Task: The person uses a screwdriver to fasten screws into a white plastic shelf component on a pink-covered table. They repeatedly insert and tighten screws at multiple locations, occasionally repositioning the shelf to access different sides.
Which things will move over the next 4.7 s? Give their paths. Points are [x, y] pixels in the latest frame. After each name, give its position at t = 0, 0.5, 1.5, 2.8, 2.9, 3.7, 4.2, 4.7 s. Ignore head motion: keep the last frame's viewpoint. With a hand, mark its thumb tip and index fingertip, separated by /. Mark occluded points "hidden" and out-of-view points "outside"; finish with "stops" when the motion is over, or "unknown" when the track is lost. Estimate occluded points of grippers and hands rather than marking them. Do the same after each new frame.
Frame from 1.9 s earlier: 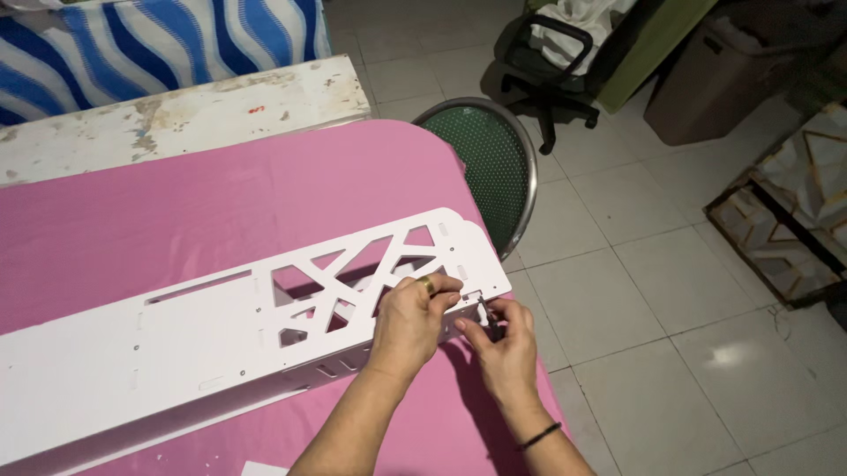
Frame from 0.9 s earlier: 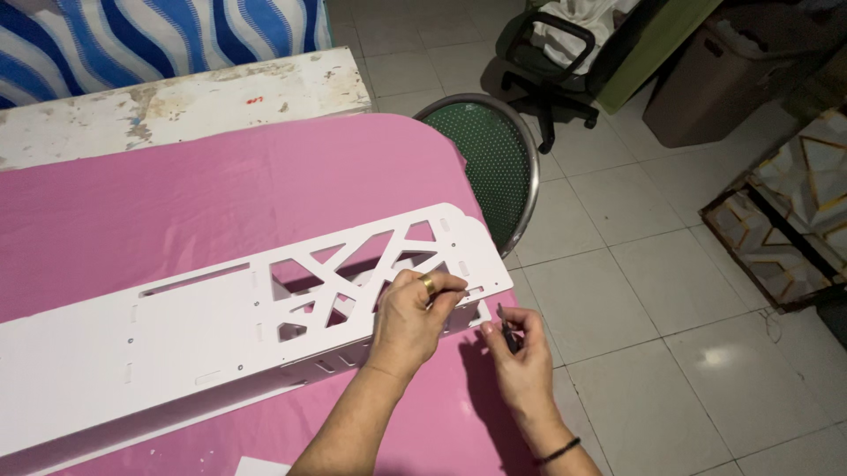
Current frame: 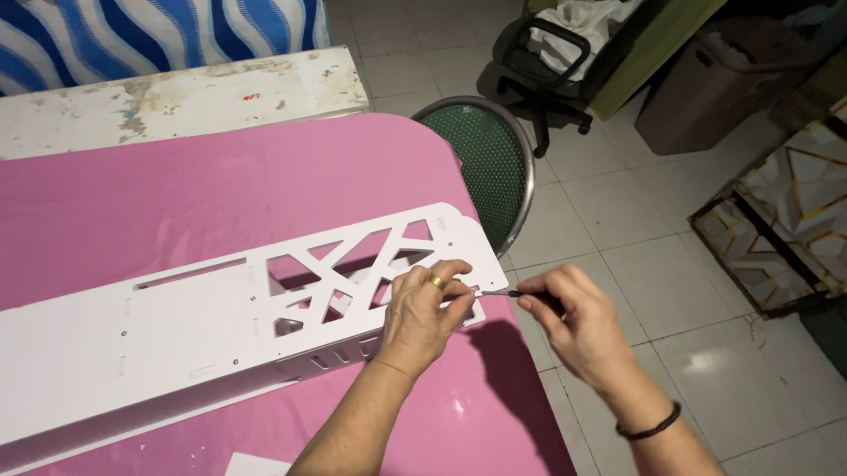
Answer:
black-handled screwdriver: [527, 295] [486, 284] [482, 278] [474, 280] [475, 280] [475, 285] [475, 286] hidden
left hand: [469, 298]/[467, 270] [467, 297]/[468, 268] [447, 336]/[457, 306] [431, 310]/[455, 304] [428, 311]/[459, 304] [454, 304]/[463, 298] [462, 302]/[467, 299] [466, 297]/[462, 295]
right hand: [522, 302]/[523, 289] [501, 290]/[494, 280] [523, 269]/[494, 264] [487, 270]/[489, 265] [481, 271]/[492, 266] [477, 279]/[490, 264] [480, 277]/[500, 264] [488, 270]/[483, 263]

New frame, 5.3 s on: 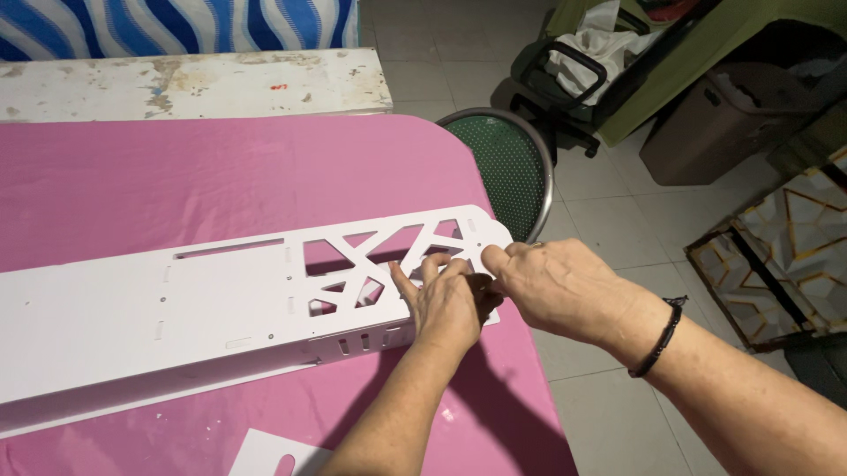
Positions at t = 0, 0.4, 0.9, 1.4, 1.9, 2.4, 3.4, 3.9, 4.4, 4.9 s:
right hand: [513, 276]/[514, 267] [527, 273]/[526, 263] [528, 269]/[530, 265] [537, 275]/[520, 271] [544, 274]/[524, 275] [498, 287]/[532, 282] [537, 283]/[525, 268] [537, 279]/[523, 269] [518, 276]/[530, 272] [510, 278]/[532, 270]

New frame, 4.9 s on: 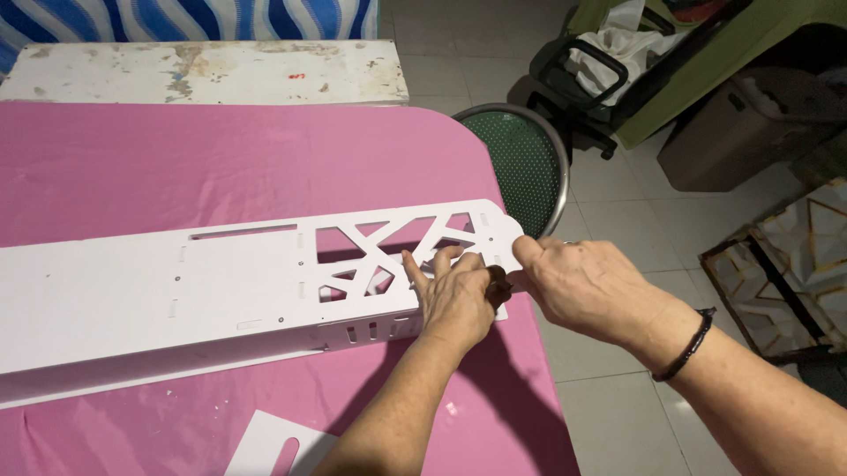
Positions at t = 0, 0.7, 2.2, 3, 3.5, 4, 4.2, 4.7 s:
right hand: [523, 275]/[546, 268] [535, 289]/[538, 266] [534, 268]/[528, 248] [530, 270]/[549, 260] [523, 276]/[537, 254] [527, 269]/[526, 255] [538, 268]/[535, 261] [538, 268]/[532, 261]

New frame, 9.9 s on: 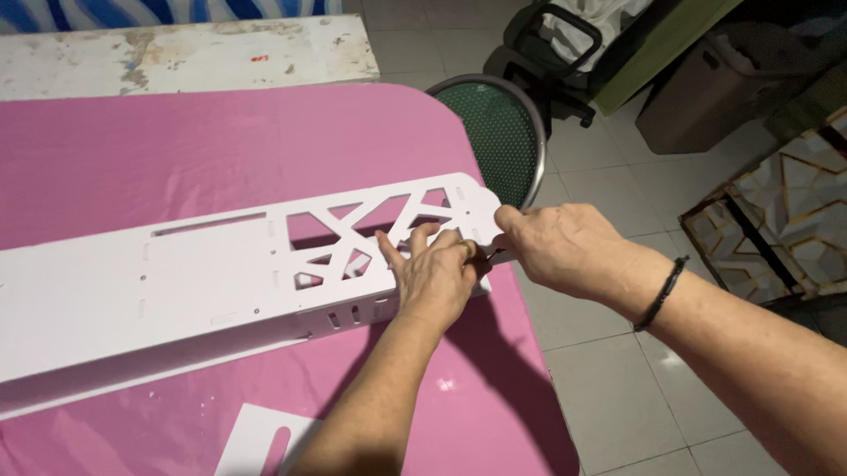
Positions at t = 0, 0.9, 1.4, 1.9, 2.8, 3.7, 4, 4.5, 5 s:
black-handled screwdriver: [496, 253] [492, 256] [492, 255] [492, 254] [494, 256] [497, 254] [498, 254] [559, 217] [549, 239]
left hand: [470, 272]/[472, 263] [461, 280]/[469, 267] [467, 277]/[467, 264] [456, 277]/[469, 271] [464, 274]/[475, 267] [470, 278]/[472, 269] [466, 278]/[479, 261] [479, 279]/[482, 274] [391, 295]/[415, 239]
right hand: [506, 241]/[522, 234] [518, 242]/[505, 233] [507, 245]/[498, 239] [516, 242]/[502, 236] [514, 238]/[517, 228] [512, 242]/[503, 235] [500, 236]/[532, 238] [567, 207]/[580, 240] [519, 262]/[549, 263]

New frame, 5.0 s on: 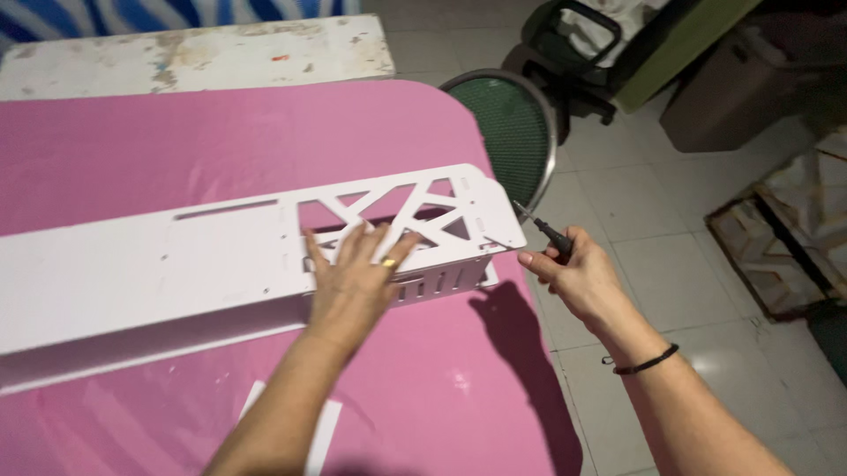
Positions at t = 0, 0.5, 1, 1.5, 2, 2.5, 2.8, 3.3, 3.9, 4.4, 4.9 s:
white plastic shelf with lattice cutouts: [238, 268] [231, 272] [281, 274] [312, 261] [319, 246] [315, 253] [286, 254] [232, 273] stops
black-handled screwdriver: [551, 234] [435, 233] [425, 246] [471, 249] [471, 229] [481, 236] [461, 237] [474, 211] [501, 250] [368, 253] hidden
left hand: [395, 287]/[418, 233] [306, 303]/[310, 267] [31, 475]/[15, 464] outside [160, 444]/[169, 428] [74, 473]/[89, 442] outside/[86, 453] [136, 438]/[133, 435] [246, 340]/[253, 323] [266, 307]/[275, 296] [323, 290]/[323, 283]
right hand: [520, 257]/[551, 258] [420, 270]/[446, 248] [415, 289]/[445, 252] [440, 286]/[466, 253] [443, 267]/[468, 249] [449, 269]/[460, 254] [435, 266]/[462, 237] [488, 204]/[473, 216] [479, 250]/[485, 239] [337, 301]/[354, 280] [337, 301]/[350, 278]

